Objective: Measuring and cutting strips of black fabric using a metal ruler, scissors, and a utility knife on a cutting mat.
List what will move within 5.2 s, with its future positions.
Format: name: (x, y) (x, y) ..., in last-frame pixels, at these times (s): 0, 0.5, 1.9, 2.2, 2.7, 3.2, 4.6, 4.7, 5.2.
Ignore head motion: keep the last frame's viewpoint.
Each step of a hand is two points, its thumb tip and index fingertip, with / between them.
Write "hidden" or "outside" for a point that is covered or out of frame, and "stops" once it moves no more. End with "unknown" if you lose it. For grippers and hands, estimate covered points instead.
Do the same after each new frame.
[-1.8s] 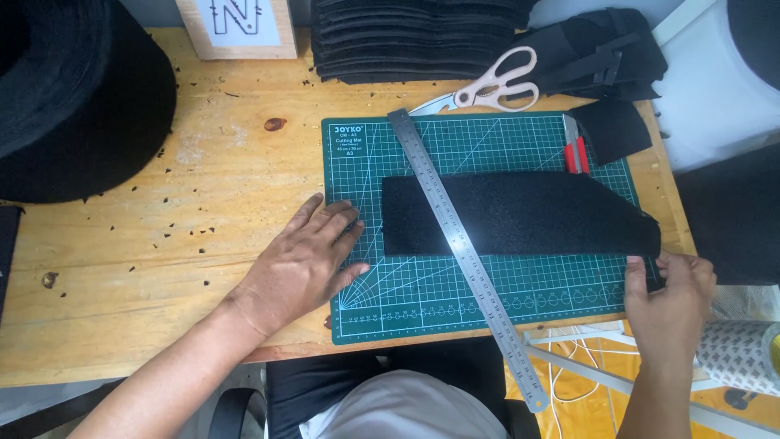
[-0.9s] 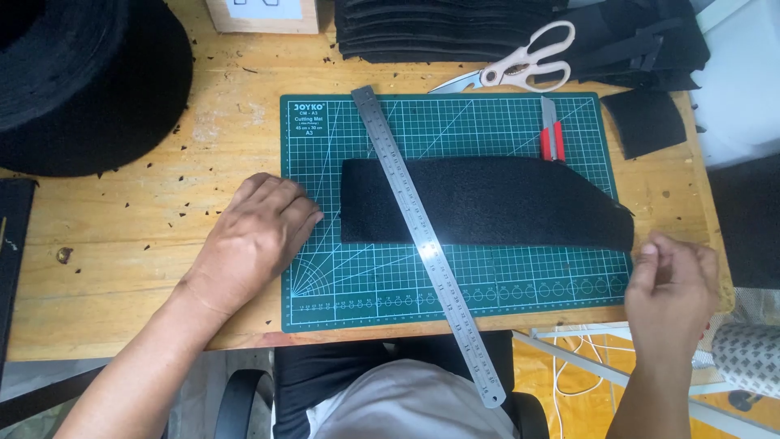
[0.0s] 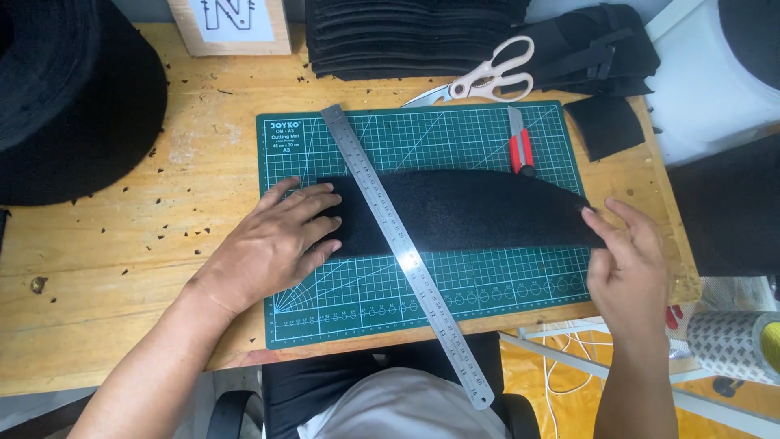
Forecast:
black fabric strip with tag: (455, 213) (455, 211) (436, 229) (427, 233) (422, 229) (420, 228) (412, 223) (415, 225) (413, 243)
metal ruler: (405, 252) (405, 252) (405, 252) (379, 282) (360, 253) (364, 255) (405, 253) (405, 253) (404, 275)
left hand: (338, 248)/(339, 224) (332, 253)/(337, 228) (323, 277)/(320, 255) (312, 289)/(314, 266) (305, 293)/(308, 257) (312, 326)/(308, 257) (308, 338)/(305, 258) (309, 339)/(308, 257) (292, 359)/(304, 295)
right hand: (603, 243)/(586, 214) (554, 157)/(559, 135) (448, 259)/(436, 220) (406, 366)/(382, 311) (442, 329)/(424, 298) (459, 309)/(452, 280) (523, 275)/(527, 224) (512, 270)/(506, 222) (490, 318)/(486, 260)

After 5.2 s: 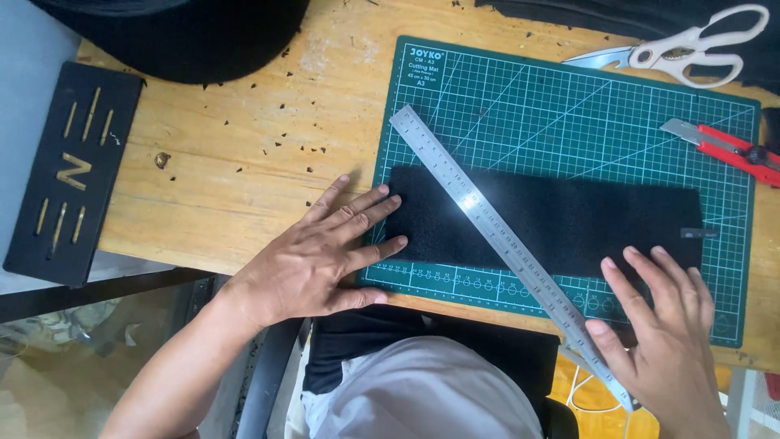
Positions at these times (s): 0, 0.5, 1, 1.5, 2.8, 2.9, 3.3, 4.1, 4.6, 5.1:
green cutting mat: (570, 187) (570, 187) (570, 187) (570, 187) (570, 187) (570, 187) (570, 187) (563, 187) (556, 187) (554, 186)
black fabric strip with tag: (544, 224) (533, 237) (534, 239) (530, 239) (534, 239) (534, 238) (532, 239) (531, 239) (526, 239) (524, 239)
metal ruler: (513, 254) (485, 257) (563, 177) (543, 193) stops
beige-handled scissors: (661, 54) (661, 54) (661, 54) (661, 54) (676, 62) (694, 83) (760, 125) (760, 131) stops
right hand: (590, 327)/(604, 264) (560, 375)/(563, 328) (563, 299)/(587, 265) (646, 261)/(676, 227) (734, 79)/(746, 63) (767, 102)/(772, 84) outside (676, 300)/(726, 263) stops

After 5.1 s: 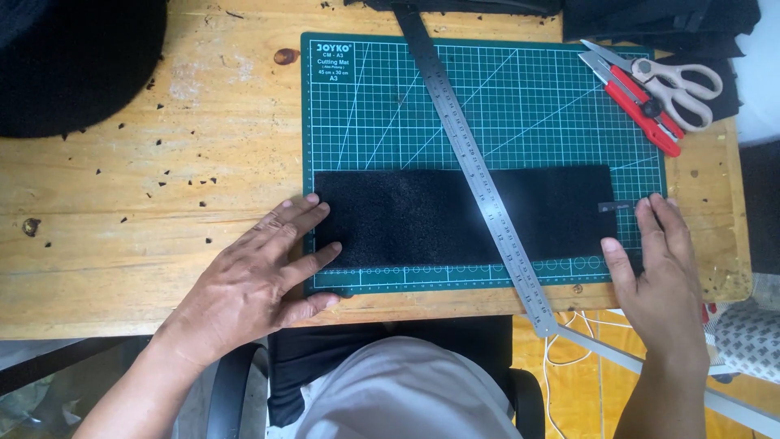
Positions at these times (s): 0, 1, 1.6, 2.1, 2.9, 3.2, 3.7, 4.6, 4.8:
left hand: (336, 305)/(339, 249) (338, 304)/(340, 249) (339, 300)/(342, 247) (338, 299)/(342, 247) (332, 305)/(337, 248) (330, 302)/(334, 250) (321, 305)/(332, 269) (320, 303)/(329, 274) (315, 302)/(322, 276)
right hand: (609, 246)/(643, 202) (614, 244)/(642, 206) (615, 243)/(647, 204) (615, 246)/(647, 205) (564, 265)/(560, 228) (562, 266)/(558, 235) (563, 267)/(546, 248) stops

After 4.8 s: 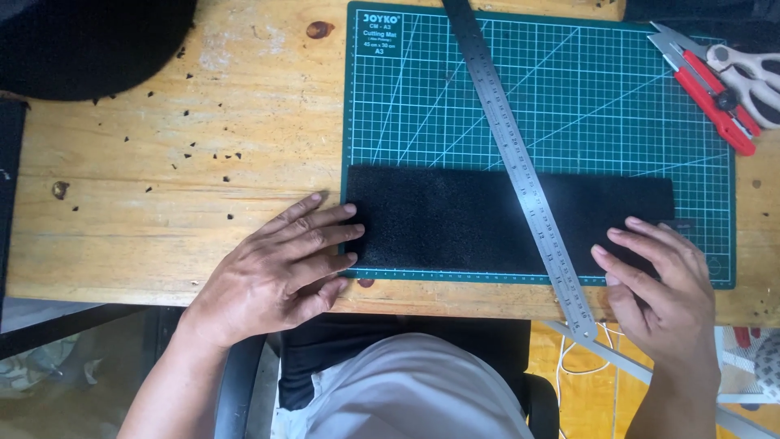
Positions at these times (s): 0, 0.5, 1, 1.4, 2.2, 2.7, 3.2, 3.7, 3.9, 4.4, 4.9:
left hand: (352, 288)/(358, 262) (343, 290)/(354, 265) (338, 292)/(355, 270) (332, 290)/(358, 246) (347, 268)/(363, 228) (346, 262)/(361, 226) (356, 265)/(366, 225) (359, 266)/(367, 225) (356, 266)/(368, 223) (350, 270)/(363, 225) (347, 272)/(361, 231)

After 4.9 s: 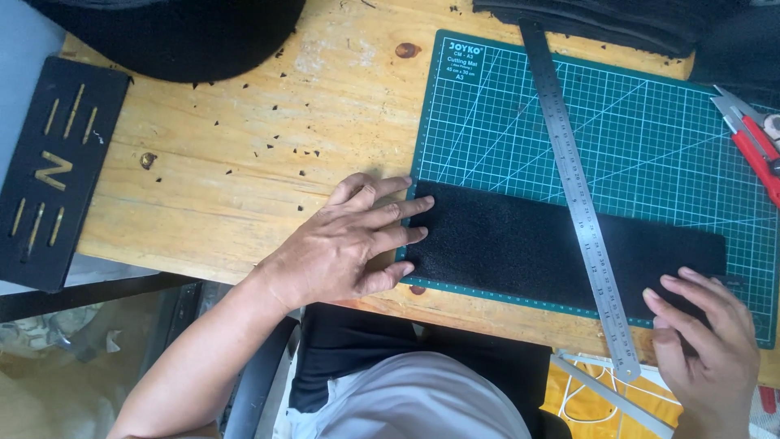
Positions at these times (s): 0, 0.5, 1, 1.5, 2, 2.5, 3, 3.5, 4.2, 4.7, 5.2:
left hand: (411, 273)/(425, 235) (403, 254)/(426, 240) (414, 271)/(426, 237) (414, 271)/(426, 237) (413, 269)/(425, 236) (411, 267)/(425, 235) (412, 266)/(427, 232) (415, 265)/(427, 234) (419, 263)/(430, 229) (421, 268)/(432, 228) (419, 270)/(427, 230)
right hand: (661, 318)/(649, 294) (664, 318)/(654, 292) (664, 316)/(654, 292) (664, 318)/(653, 292) (663, 317)/(651, 295) (664, 315)/(650, 294) (662, 314)/(649, 295) (663, 315)/(650, 294) (659, 312)/(652, 291) (650, 304)/(652, 286) (654, 304)/(650, 284)

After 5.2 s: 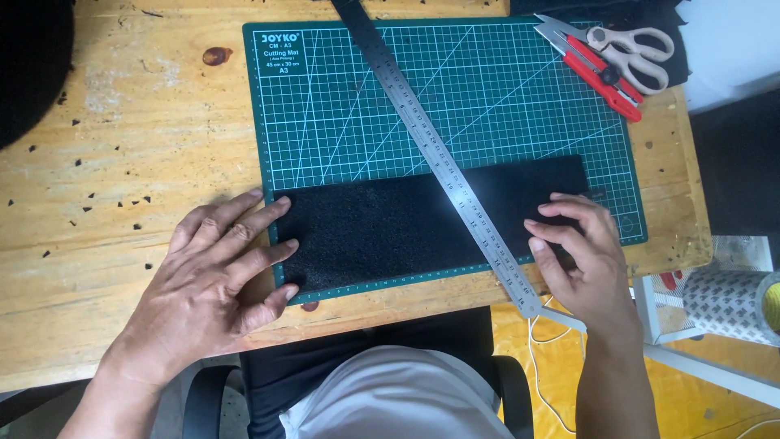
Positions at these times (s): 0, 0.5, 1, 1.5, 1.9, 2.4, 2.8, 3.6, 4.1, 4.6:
right hand: (532, 245)/(526, 228) (534, 243)/(527, 228) (535, 244)/(527, 227) (533, 244)/(528, 228) (538, 244)/(533, 218) (368, 318)/(363, 252) (320, 312)/(314, 240) (355, 289)/(355, 217) (354, 287)/(350, 219) (353, 287)/(349, 220)

